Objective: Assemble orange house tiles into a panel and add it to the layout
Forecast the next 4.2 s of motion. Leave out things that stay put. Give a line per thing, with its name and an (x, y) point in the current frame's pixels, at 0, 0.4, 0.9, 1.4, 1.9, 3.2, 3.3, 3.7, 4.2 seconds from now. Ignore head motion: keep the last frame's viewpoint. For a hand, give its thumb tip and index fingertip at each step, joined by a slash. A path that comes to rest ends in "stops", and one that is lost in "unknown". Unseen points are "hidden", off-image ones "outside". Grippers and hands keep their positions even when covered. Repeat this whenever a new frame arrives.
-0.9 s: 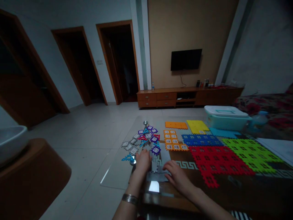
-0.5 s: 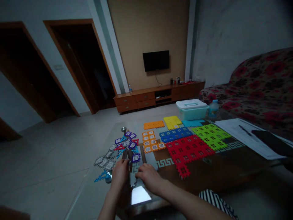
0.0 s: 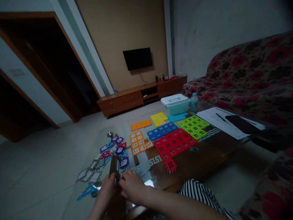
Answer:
grey tile panel: (131, 182) (138, 177) (138, 180) (137, 182) (138, 181) hidden hidden (139, 182) (145, 180)
small grey tile: hidden hidden hidden hidden hidden (99, 163) (100, 163) (126, 159) (153, 173)
left hand: (113, 188)/(117, 181) (129, 195)/(133, 180) (132, 194)/(135, 173) (132, 193)/(137, 173) (134, 192)/(137, 175) (146, 190)/(141, 163) (147, 192)/(142, 165) (136, 189)/(133, 177) (143, 195)/(140, 178)
right hand: (120, 197)/(122, 186) (145, 181)/(137, 168) (143, 181)/(134, 171) (141, 186)/(132, 177) (143, 183)/(133, 173) (105, 175)/(104, 168) (107, 176)/(105, 168) (131, 164)/(127, 159) (157, 179)/(151, 173)

